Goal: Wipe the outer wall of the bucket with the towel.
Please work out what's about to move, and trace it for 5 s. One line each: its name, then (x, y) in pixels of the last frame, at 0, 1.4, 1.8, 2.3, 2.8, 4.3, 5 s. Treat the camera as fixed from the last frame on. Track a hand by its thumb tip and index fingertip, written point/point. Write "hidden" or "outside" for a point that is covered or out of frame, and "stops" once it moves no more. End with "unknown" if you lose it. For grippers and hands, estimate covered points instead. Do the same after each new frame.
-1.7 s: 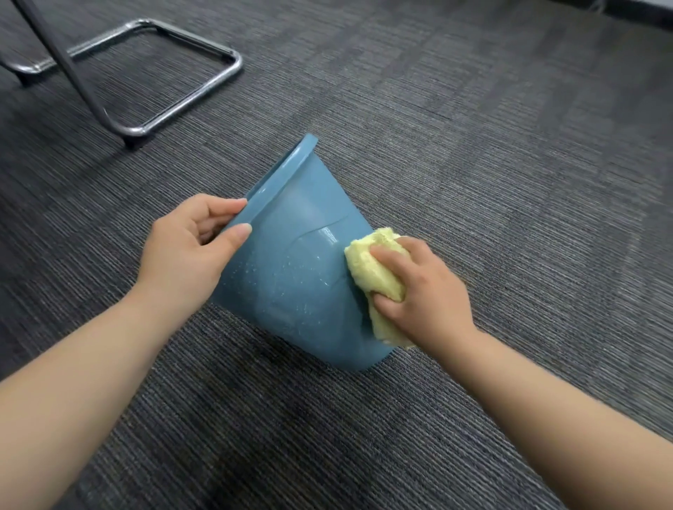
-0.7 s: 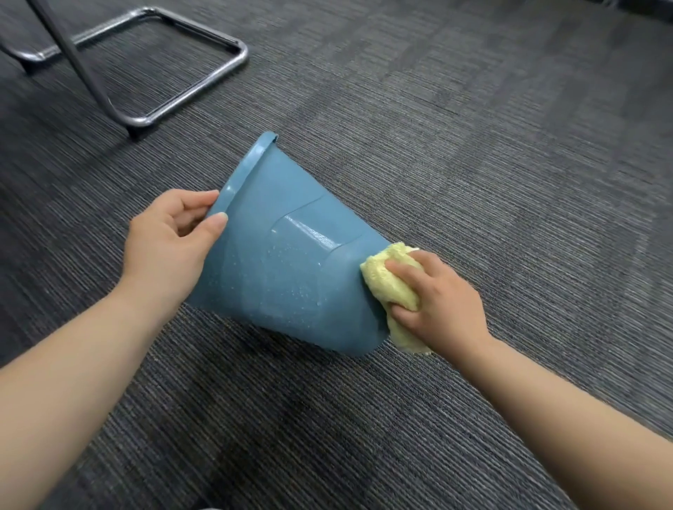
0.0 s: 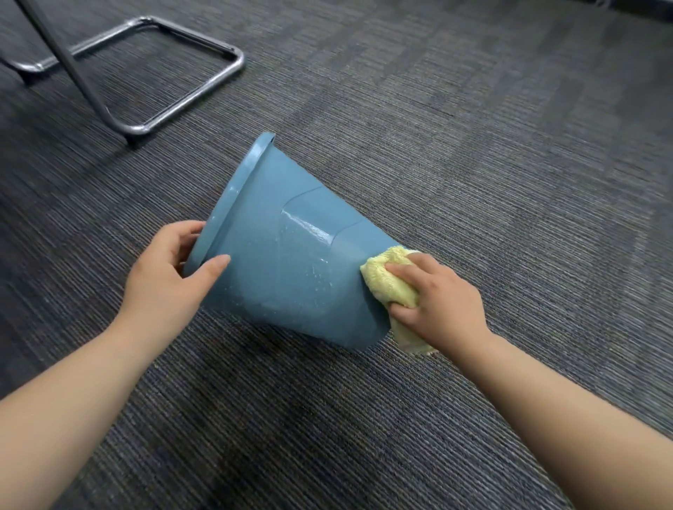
blue plastic bucket: (291, 256) (296, 273) (301, 271) (284, 271) (282, 271) (302, 263) (310, 275)
yellow towel: (396, 292) (313, 228) (350, 230) (356, 261) (378, 280) (421, 296) (363, 221)
left hand: (226, 253)/(217, 229) (243, 224)/(244, 203) (246, 220)/(247, 196) (226, 217)/(222, 193) (226, 220)/(223, 196) (231, 223)/(241, 206) (247, 223)/(253, 215)
right hand: (386, 301)/(382, 261) (307, 275)/(305, 215) (339, 247)/(336, 196) (350, 290)/(341, 241) (373, 315)/(365, 266) (410, 295)/(409, 260) (352, 224)/(354, 176)

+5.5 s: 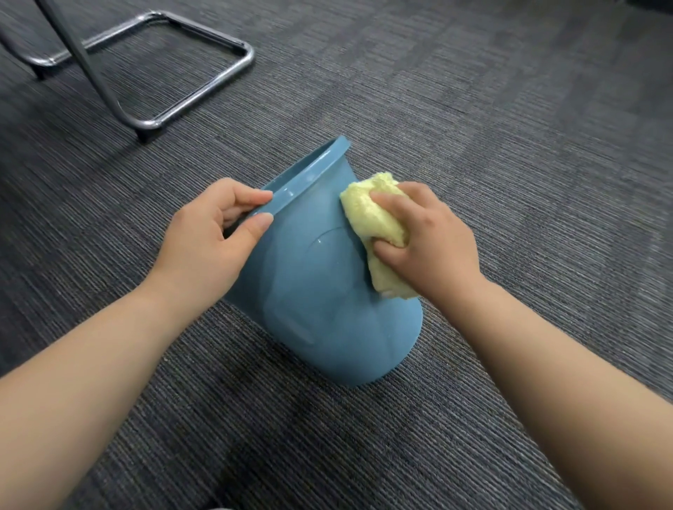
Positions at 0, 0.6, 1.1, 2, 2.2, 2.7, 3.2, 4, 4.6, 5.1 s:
blue plastic bucket: (326, 267) (315, 268) (300, 264) (288, 255) (295, 252) (332, 261) (320, 261) (306, 255) stops
yellow towel: (379, 229) (378, 266) (389, 282) (396, 295) (402, 295) (416, 240) (357, 236) (349, 279) (385, 301) (412, 305)
left hand: (271, 215)/(276, 203) (251, 210)/(252, 195) (236, 205)/(238, 195) (206, 204)/(209, 180) (198, 225)/(199, 200) (265, 233)/(270, 196) (273, 233)/(272, 190) (247, 223)/(245, 184) (248, 217)/(257, 198) (239, 222)/(243, 197)
right hand: (370, 235)/(366, 189) (375, 298)/(365, 249) (384, 302)/(375, 260) (388, 307)/(382, 269) (393, 307)/(387, 266) (405, 247)/(407, 199) (348, 266)/(348, 208) (343, 327)/(338, 268) (388, 349)/(379, 295) (402, 316)/(400, 275)

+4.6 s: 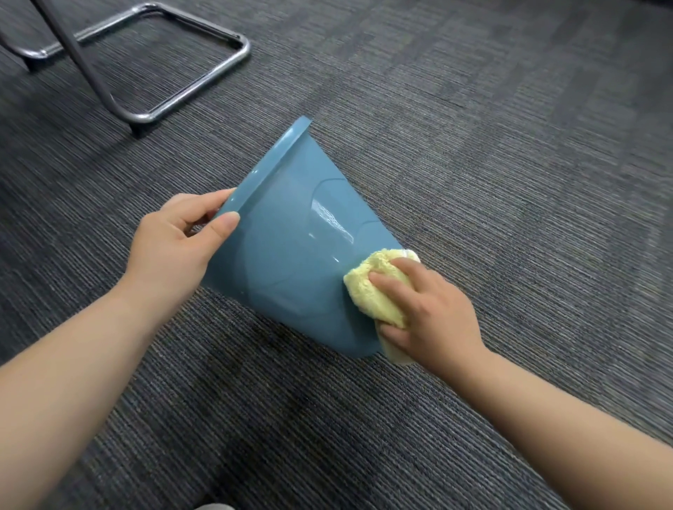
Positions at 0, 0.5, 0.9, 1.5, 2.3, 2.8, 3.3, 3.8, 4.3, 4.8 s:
blue plastic bucket: (303, 250) (301, 248) (314, 238) (296, 281) (306, 280) (295, 267) (294, 257) (287, 259) (284, 255) (294, 251)
yellow towel: (381, 297) (408, 300) (426, 292) (428, 283) (349, 241) (352, 277) (387, 272) (376, 261) (371, 269) (380, 276)
left hand: (240, 210)/(248, 190) (231, 215)/(234, 189) (215, 252)/(219, 228) (232, 216)/(215, 205) (256, 217)/(253, 166) (241, 225)/(240, 161) (222, 215)/(226, 179) (234, 209)/(229, 176) (241, 215)/(235, 179) (241, 202)/(239, 169)
right hand: (383, 344)/(375, 290) (398, 311)/(396, 270) (414, 289)/(417, 254) (418, 274)/(423, 240) (350, 303)/(344, 240) (354, 328)/(348, 271) (375, 275)/(375, 235) (365, 276)/(367, 234) (364, 303)/(360, 255) (370, 293)/(369, 245)

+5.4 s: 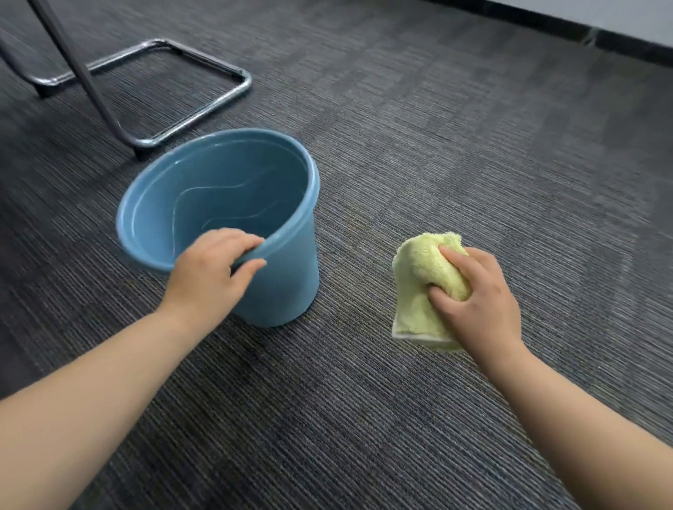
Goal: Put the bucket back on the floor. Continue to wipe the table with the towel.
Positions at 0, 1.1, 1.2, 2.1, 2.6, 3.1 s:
blue plastic bucket: (233, 223) (243, 206) stops
yellow towel: (430, 289) (345, 116) outside hidden hidden hidden
left hand: (259, 264)/(259, 247) (270, 19)/(304, 80) outside unknown
right hand: (427, 286)/(434, 245) (321, 138)/(349, 27) outside unknown

